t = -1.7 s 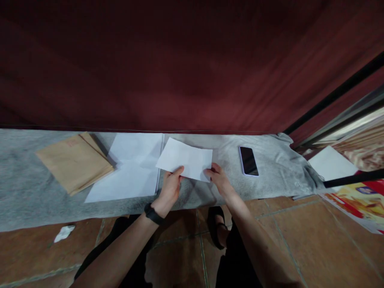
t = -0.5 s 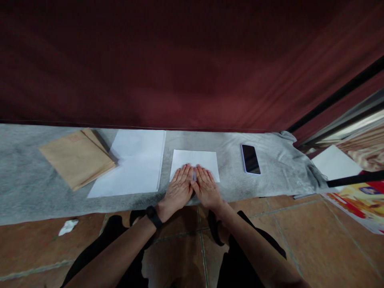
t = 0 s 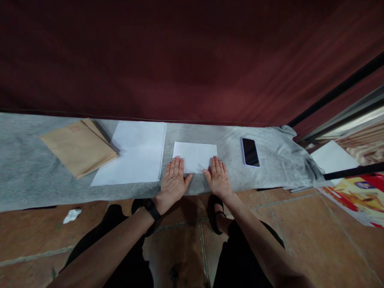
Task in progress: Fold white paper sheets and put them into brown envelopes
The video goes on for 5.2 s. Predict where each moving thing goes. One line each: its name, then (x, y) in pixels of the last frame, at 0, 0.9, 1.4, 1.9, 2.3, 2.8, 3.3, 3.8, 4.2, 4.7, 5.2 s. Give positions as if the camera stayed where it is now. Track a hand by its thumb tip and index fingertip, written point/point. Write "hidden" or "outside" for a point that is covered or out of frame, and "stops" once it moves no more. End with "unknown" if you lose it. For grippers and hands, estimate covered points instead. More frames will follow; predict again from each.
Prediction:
left hand: (190, 175)/(182, 160) (196, 175)/(198, 161) (187, 169)/(184, 156) (195, 160)/(197, 148) (190, 156)/(188, 145) (182, 156)/(179, 145) (193, 174)/(197, 160) (189, 173)/(186, 159) (186, 172)/(181, 159) (194, 172)/(196, 160) (187, 165)/(184, 152)
right hand: (204, 172)/(212, 160) (196, 168)/(199, 157) (205, 166)/(211, 155) (195, 156)/(197, 148) (197, 156)/(201, 147) (208, 158)/(215, 148) (193, 171)/(196, 158) (201, 171)/(206, 158) (211, 168)/(216, 158) (196, 169)/(198, 158) (206, 165)/(210, 155)

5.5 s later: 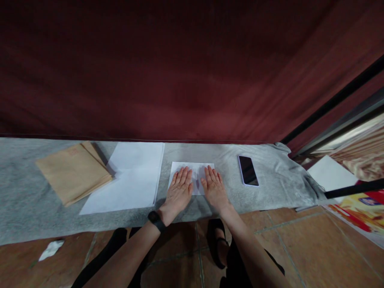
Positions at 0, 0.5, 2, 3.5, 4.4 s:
left hand: (190, 184)/(190, 171) (192, 178)/(193, 167) (191, 193)/(189, 179) (198, 200)/(194, 182) (192, 185)/(193, 172)
right hand: (202, 181)/(205, 170) (194, 176)/(196, 167) (214, 182)/(217, 174) (199, 190)/(202, 177) (197, 184)/(198, 172)

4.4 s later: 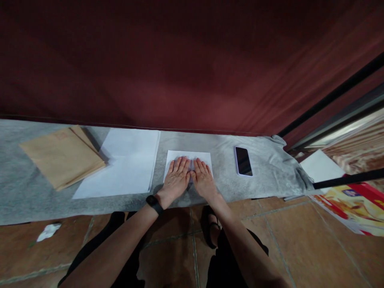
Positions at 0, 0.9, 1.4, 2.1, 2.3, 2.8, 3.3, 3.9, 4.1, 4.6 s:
left hand: (188, 174)/(189, 162) (187, 169)/(190, 157) (188, 165)/(188, 154) (178, 167)/(172, 156) (178, 169)/(171, 158) (187, 177)/(188, 164) (198, 188)/(196, 171) (190, 182)/(191, 168) (184, 179)/(185, 166) (177, 175)/(175, 163)
right hand: (192, 173)/(194, 162) (188, 164)/(189, 156) (193, 165)/(196, 155) (208, 167)/(212, 160) (209, 167)/(212, 163) (212, 165)/(211, 166) (212, 166)/(212, 165) (188, 175)/(190, 164) (190, 175)/(193, 163) (201, 173)/(206, 162)

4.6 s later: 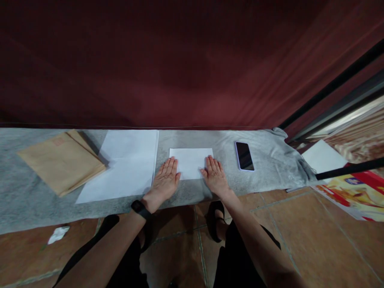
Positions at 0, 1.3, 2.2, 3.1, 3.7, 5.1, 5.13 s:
folded white paper sheet: (191, 163) (191, 163) (194, 162) (192, 158) (192, 153) (196, 160) (197, 160)
left hand: (178, 174)/(176, 162) (181, 163)/(177, 153) (176, 156)/(173, 145) (178, 159)/(177, 160) (179, 159)/(175, 157) (181, 165)/(179, 160) (182, 167)/(180, 161)
right hand: (202, 171)/(207, 159) (206, 165)/(208, 155) (216, 157)/(213, 158) (220, 159)/(215, 148) (210, 166)/(197, 157) (210, 156)/(209, 155) (209, 156)/(209, 154)

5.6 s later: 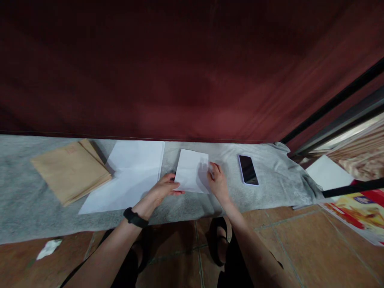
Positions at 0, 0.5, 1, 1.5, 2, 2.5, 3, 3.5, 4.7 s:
left hand: (184, 184)/(180, 180) (182, 182)/(176, 180) (198, 190)/(194, 175) (192, 199)/(192, 182) (188, 198)/(195, 187) (191, 200)/(198, 192) (178, 196)/(187, 189) (177, 197)/(180, 195) (178, 192)/(179, 190)
right hand: (209, 173)/(209, 163) (197, 195)/(189, 187) (198, 196)/(189, 185) (202, 195)/(195, 186) (200, 189)/(195, 179) (195, 180)/(194, 169) (213, 194)/(199, 186) (206, 195)/(199, 193) (206, 191)/(200, 190)

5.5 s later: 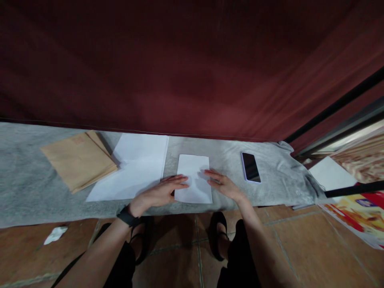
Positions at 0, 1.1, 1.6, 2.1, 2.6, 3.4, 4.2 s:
left hand: (175, 199)/(189, 189) (191, 199)/(198, 192) (182, 195)/(194, 188) (184, 189)/(187, 188) (182, 180)/(181, 182) (184, 171)/(180, 176) unknown
right hand: (209, 182)/(202, 174) (193, 176)/(191, 166) (207, 178)/(201, 170) (213, 193)/(204, 188) (211, 181)/(211, 187) (209, 173)/(208, 175) (209, 169)/(210, 170)

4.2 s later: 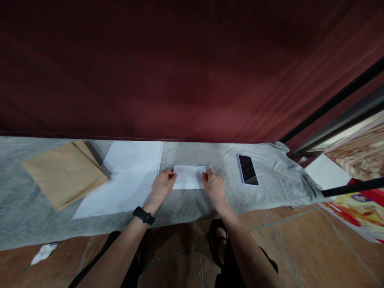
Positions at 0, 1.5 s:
right hand: (205, 175)/(207, 175) (188, 186)/(188, 173)

